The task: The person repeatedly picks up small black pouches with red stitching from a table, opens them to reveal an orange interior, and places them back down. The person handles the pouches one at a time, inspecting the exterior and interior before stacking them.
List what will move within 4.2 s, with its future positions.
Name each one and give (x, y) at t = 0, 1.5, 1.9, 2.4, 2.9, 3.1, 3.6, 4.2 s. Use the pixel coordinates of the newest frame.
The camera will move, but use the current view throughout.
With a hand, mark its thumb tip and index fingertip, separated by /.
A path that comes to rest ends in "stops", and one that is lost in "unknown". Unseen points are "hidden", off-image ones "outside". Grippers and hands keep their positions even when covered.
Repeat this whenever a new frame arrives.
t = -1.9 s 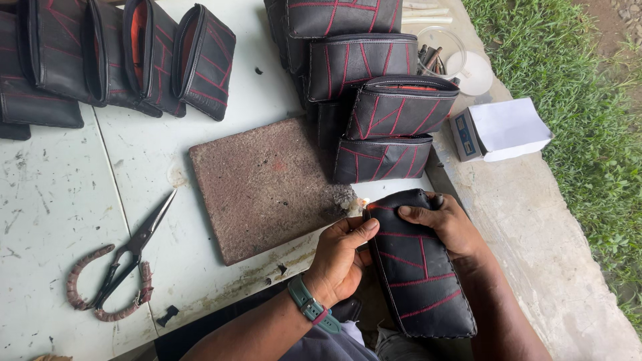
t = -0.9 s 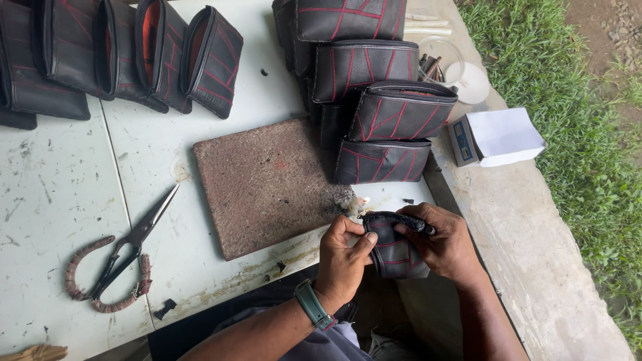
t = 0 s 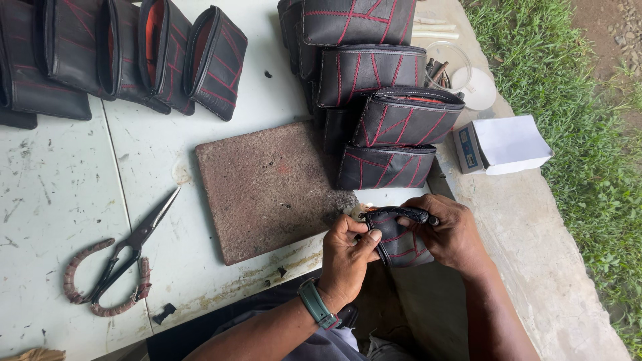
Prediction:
black pouch with red stitching: (399, 239) (355, 334) (364, 337) (351, 352) (327, 342) (336, 330) (345, 337) (327, 322)
small dark metal rod tool: (431, 220) (482, 358) (440, 345) (395, 318) hidden hidden hidden hidden
left hand: (377, 234)/(368, 232) (324, 358)/(324, 347) outside/(326, 347) (349, 336)/(369, 327) (312, 332)/(310, 322) (330, 312)/(343, 300) (340, 305)/(347, 313) (332, 318)/(314, 310)
right hand: (403, 224)/(408, 211) outside/(450, 290) (397, 350)/(391, 300) (378, 343)/(365, 319) (347, 339)/(351, 325) (369, 297)/(364, 297) (363, 325)/(359, 317) (341, 312)/(355, 304)

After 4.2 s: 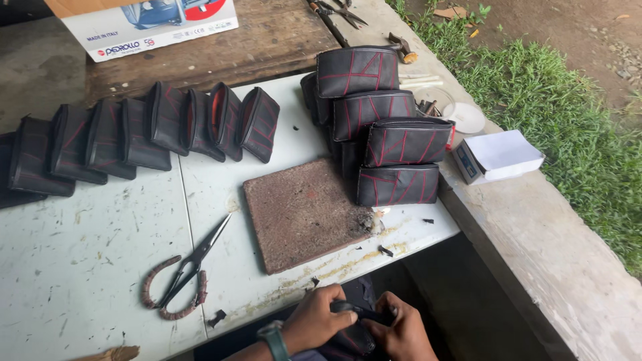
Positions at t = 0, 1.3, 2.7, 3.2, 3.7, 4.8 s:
black pouch with red stitching: (353, 329) (396, 249) (393, 245) (394, 245) (360, 234) (335, 253)
small dark metal rod tool: hidden (441, 242) (434, 226) (434, 226) (440, 236) (433, 275)
left hand: (355, 318)/(339, 313) (377, 231)/(379, 225) (373, 222)/(374, 224) (373, 223)/(374, 221) (356, 275)/(361, 263) (335, 297)/(333, 293)
right hand: (368, 325)/(380, 316) (405, 238)/(423, 234) (401, 231)/(415, 225) (401, 232)/(414, 225) (436, 237)/(441, 223) (394, 295)/(420, 242)

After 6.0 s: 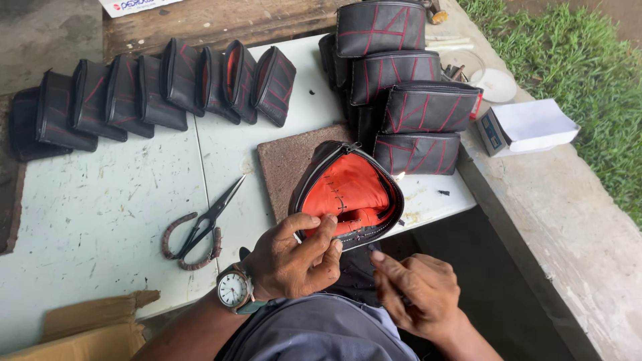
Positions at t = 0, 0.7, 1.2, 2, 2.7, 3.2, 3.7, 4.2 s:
black pouch with red stitching: (348, 198) (361, 246) (295, 224) (291, 204) (45, 184) outside hidden hidden
black pouch with red stitching: (430, 108) (430, 108) (430, 108) (430, 108) (430, 108) (430, 108) (430, 108) (448, 92)
small dark metal rod tool: hidden hidden hidden hidden (328, 224) (385, 202) (464, 171) (482, 146)
left hand: (338, 243)/(325, 254) (329, 245)/(323, 239) (261, 211)/(290, 194) (292, 234)/(284, 221) (71, 179)/(61, 176) (4, 188)/outside (302, 72)/(291, 51) (427, 85)/(425, 71)
right hand: (381, 266)/(380, 253) (361, 258)/(406, 191) (326, 265)/(313, 227) (316, 230)/(310, 219) (318, 220)/(315, 199) (317, 228)/(316, 215) (424, 175)/(426, 159) (457, 145)/(463, 131)

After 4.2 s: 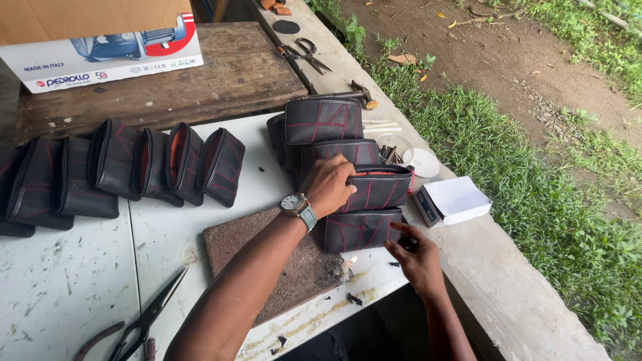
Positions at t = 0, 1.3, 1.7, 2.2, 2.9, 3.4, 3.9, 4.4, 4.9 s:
black pouch with red stitching: (375, 188) outside outside outside (379, 342) (375, 328) (377, 329) (379, 330) (380, 324)
left hand: (355, 188)/(352, 176) outside outside/(299, 360) (325, 360)/(323, 344) (342, 319)/(342, 307) (332, 297)/(329, 287) (336, 304)/(332, 294) (338, 298)/(335, 291) (341, 298)/(335, 291)
right hand: (387, 243)/(392, 227) outside outside outside (388, 310)/(397, 308) (372, 288)/(382, 282) (372, 290)/(383, 282) (375, 289)/(387, 284) (377, 287)/(388, 277)

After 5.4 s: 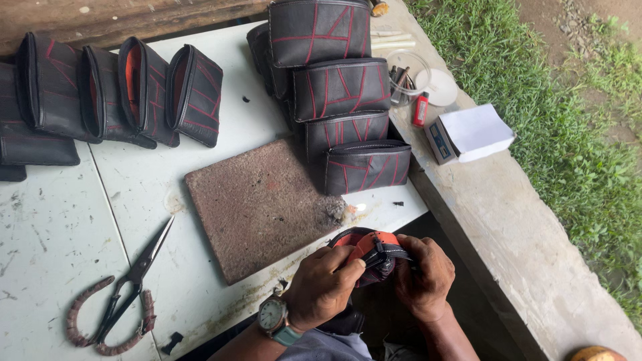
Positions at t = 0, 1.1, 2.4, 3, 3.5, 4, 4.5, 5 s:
black pouch with red stitching: (371, 257) (367, 306) outside (278, 328) (259, 329) (318, 322) (363, 291) (390, 268)
small dark metal rod tool: hidden (415, 281) (359, 305) (336, 324) (316, 341) (360, 301) (408, 273) (422, 223)
left hand: (360, 274)/(361, 261) (356, 295)/(354, 264) outside (275, 359)/(282, 343) (222, 320)/(242, 308) (301, 325)/(302, 306) (352, 281)/(340, 273) (370, 236)/(358, 235)
right hand: (403, 252)/(403, 238) (386, 279)/(385, 269) (338, 312)/(337, 314) outside/(291, 310) (281, 338)/(289, 316) (321, 311)/(322, 284) (371, 273)/(374, 270) (388, 227)/(391, 230)

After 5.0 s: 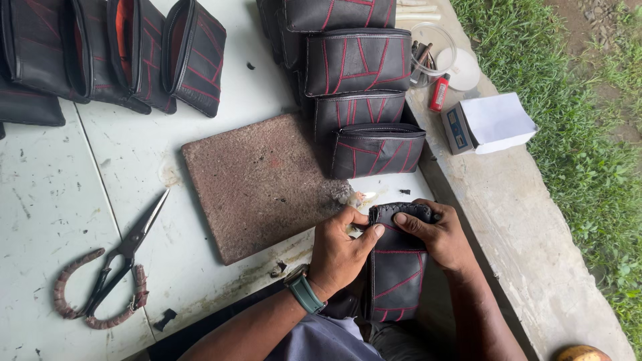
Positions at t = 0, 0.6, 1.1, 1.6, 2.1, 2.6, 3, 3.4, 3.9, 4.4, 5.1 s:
black pouch with red stitching: (398, 261) (397, 251) (419, 279) (431, 261) (434, 259) (391, 309) (339, 336) (355, 334) (326, 293) (334, 304) (372, 267)
small dark metal rod tool: (435, 217) (429, 203) hidden hidden hidden hidden hidden hidden hidden hidden hidden
left hand: (382, 227)/(369, 224) (379, 217)/(366, 219) (387, 234)/(373, 232) (378, 211)/(377, 219) (380, 209)/(379, 216) (337, 245)/(344, 270) (319, 312)/(328, 307) outside/(304, 334) (321, 309)/(334, 300) (339, 294)/(329, 288) (350, 251)/(352, 244)
right hand: (399, 218)/(401, 221) (392, 209)/(391, 203) (406, 203)/(392, 212) (398, 182)/(384, 202) (397, 178)/(383, 195) (397, 302)/(402, 277) outside (462, 344)/(374, 264) (363, 243)/(355, 240) (358, 267)/(365, 265) (392, 243)/(403, 246)

